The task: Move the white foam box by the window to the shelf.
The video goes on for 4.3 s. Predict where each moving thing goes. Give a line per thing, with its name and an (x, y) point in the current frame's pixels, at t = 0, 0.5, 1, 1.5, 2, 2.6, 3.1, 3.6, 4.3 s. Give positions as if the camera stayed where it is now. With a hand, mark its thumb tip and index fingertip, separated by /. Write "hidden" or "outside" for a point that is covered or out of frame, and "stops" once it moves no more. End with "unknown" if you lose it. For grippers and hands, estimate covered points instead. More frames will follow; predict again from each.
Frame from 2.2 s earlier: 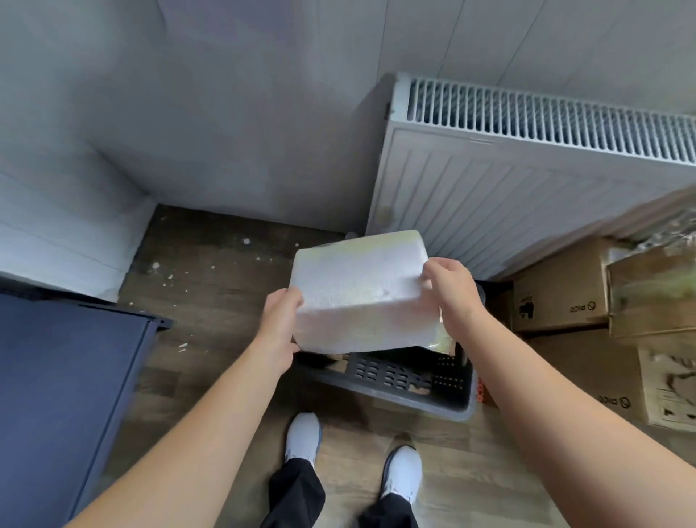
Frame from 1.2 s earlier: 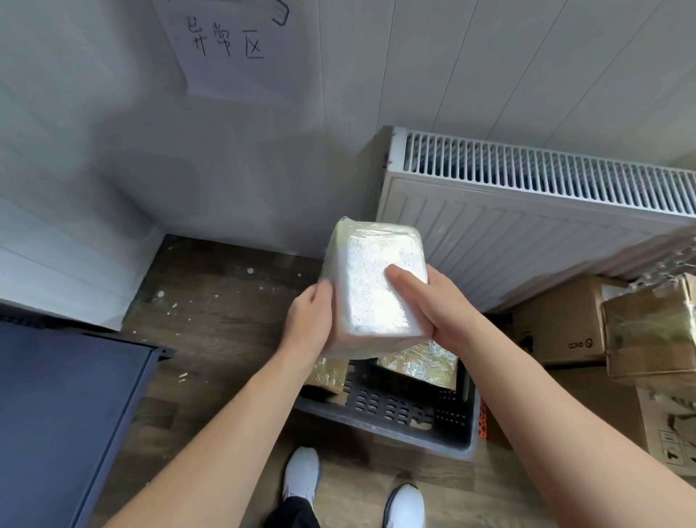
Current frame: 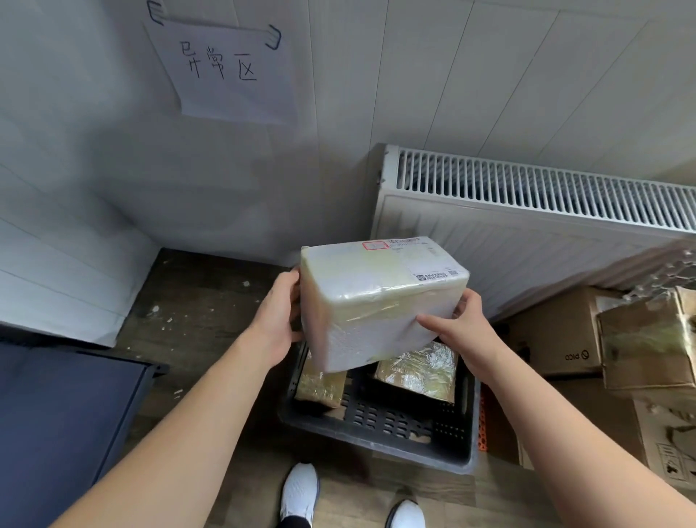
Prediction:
white foam box: (381, 302) (374, 302) (342, 293) (300, 257) (306, 270) (280, 277) (250, 276) (237, 271) (238, 265)
left hand: (301, 269)/(317, 260) (316, 295)/(306, 274) (319, 314)/(309, 286) (296, 287)/(290, 269) (293, 292)/(280, 287) (226, 273)/(216, 262) (194, 276)/(185, 264) (178, 272)/(172, 261) (180, 266)/(175, 260)
right hand: (416, 317)/(446, 288) (436, 285)/(431, 288) (387, 228)/(388, 223) (283, 203)/(324, 165) (291, 240)/(319, 220) (258, 252)/(266, 217) (232, 245)/(235, 212) (212, 239)/(223, 207) (204, 233)/(239, 213)

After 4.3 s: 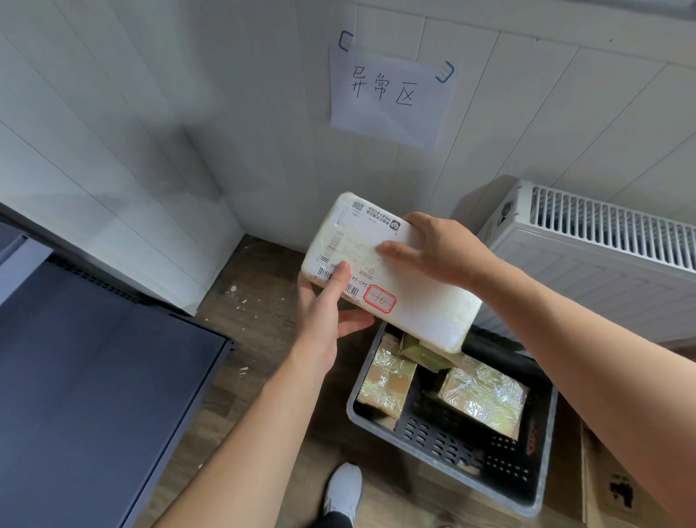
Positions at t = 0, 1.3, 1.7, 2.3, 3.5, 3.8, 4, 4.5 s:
white foam box: (393, 273) (413, 272) (405, 282) (399, 252) outside hidden hidden hidden
left hand: (348, 266)/(332, 258) (420, 298)/(390, 240) (406, 306)/(382, 229) (403, 273)/(366, 218) unknown
right hand: (378, 241)/(396, 226) (432, 251)/(455, 193) (427, 238)/(457, 198) (409, 194)/(422, 191) unknown

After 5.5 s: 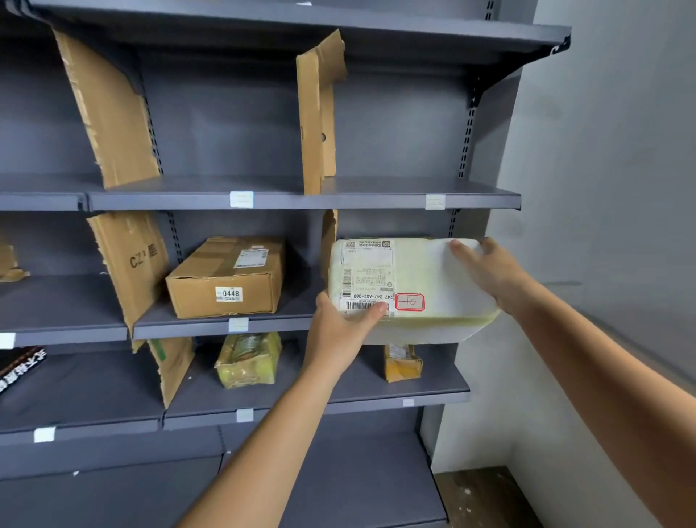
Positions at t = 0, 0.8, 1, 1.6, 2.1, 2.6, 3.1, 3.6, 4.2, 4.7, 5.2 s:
white foam box: (413, 290) (345, 333) (329, 357) (249, 436) (227, 409) (196, 398) (75, 403) outside outside outside outside
left hand: (382, 304)/(346, 296) (308, 351)/(279, 337) (282, 382)/(254, 362) (176, 473)/(161, 444) (153, 430)/(152, 404) (121, 408)/(117, 398) outside outside outside outside outside
right hand: (454, 239)/(470, 246) (389, 273)/(414, 274) (375, 291)/(396, 292) (317, 355)/(339, 345) (297, 340)/(334, 329) (258, 338)/(302, 333) (99, 375)/(180, 346) outside/(18, 382) outside outside outside

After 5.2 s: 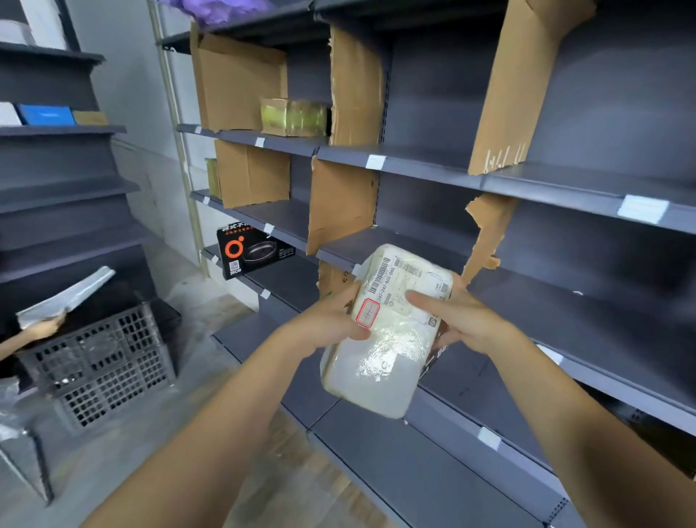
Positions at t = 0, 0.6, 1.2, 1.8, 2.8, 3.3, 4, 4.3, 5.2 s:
white foam box: (387, 331) (336, 283) (326, 296) (349, 309) (324, 320) (313, 308) (411, 401) (505, 445) (598, 350)
left hand: (367, 335)/(379, 285) (294, 266)/(295, 260) (288, 268)/(294, 261) (308, 282)/(311, 275) (288, 298)/(290, 296) (284, 292)/(283, 294) (409, 382)/(422, 376) (507, 429)/(509, 413) (588, 339)/(570, 329)
right hand: (405, 297)/(426, 273) (364, 277)/(395, 286) (358, 299)/(369, 312) (387, 309)/(389, 319) (356, 317)/(363, 328) (342, 294)/(358, 301) (467, 373)/(476, 379) (558, 402)/(568, 409) (619, 322)/(627, 303)

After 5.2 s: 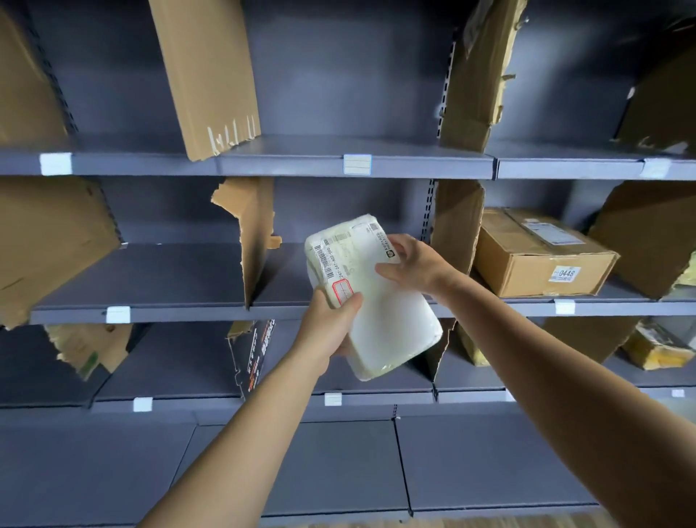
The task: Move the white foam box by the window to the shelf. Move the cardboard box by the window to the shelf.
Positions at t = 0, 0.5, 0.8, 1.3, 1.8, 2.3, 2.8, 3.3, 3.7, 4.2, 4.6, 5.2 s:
white foam box: (372, 297) (356, 261) (360, 260) (369, 259) (371, 247) (362, 236) (359, 239) (359, 239) hidden hidden hidden hidden
left hand: (362, 293)/(349, 288) (373, 273)/(358, 270) (370, 269)/(351, 265) (366, 257)/(332, 227) (349, 269)/(341, 232) (342, 253)/(335, 219) (366, 262)/(367, 230) (568, 343)/(574, 300) outside unknown
right hand: (376, 267)/(376, 248) (357, 232)/(350, 211) (362, 225)/(351, 217) (356, 228)/(363, 227) (381, 244)/(376, 216) (372, 235)/(371, 208) (401, 253)/(405, 224) (610, 340)/(614, 310) outside unknown

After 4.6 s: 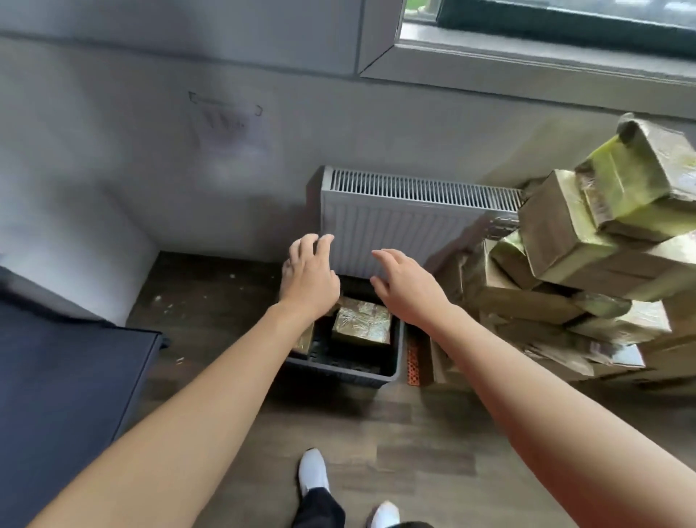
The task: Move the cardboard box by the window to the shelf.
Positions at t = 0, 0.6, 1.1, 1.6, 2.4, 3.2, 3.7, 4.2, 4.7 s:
small cardboard box with white shipping label: (328, 300) (328, 300) (325, 298) (327, 301) (334, 280) (329, 273) (315, 264) (308, 259) (271, 228)
left hand: (328, 270)/(326, 234) (320, 272)/(313, 269) (312, 288)/(307, 285) (310, 282)/(306, 287) (316, 268)/(312, 264) (303, 262)/(307, 261) (288, 261)/(291, 262) (286, 264)/(286, 265) (262, 236)/(261, 236)
right hand: (374, 275)/(375, 249) (356, 282)/(358, 275) (337, 295)/(343, 298) (342, 299)/(344, 297) (338, 290)/(355, 264) (341, 274)/(337, 247) (320, 253)/(325, 235) (316, 238)/(313, 233) (268, 212)/(273, 209)

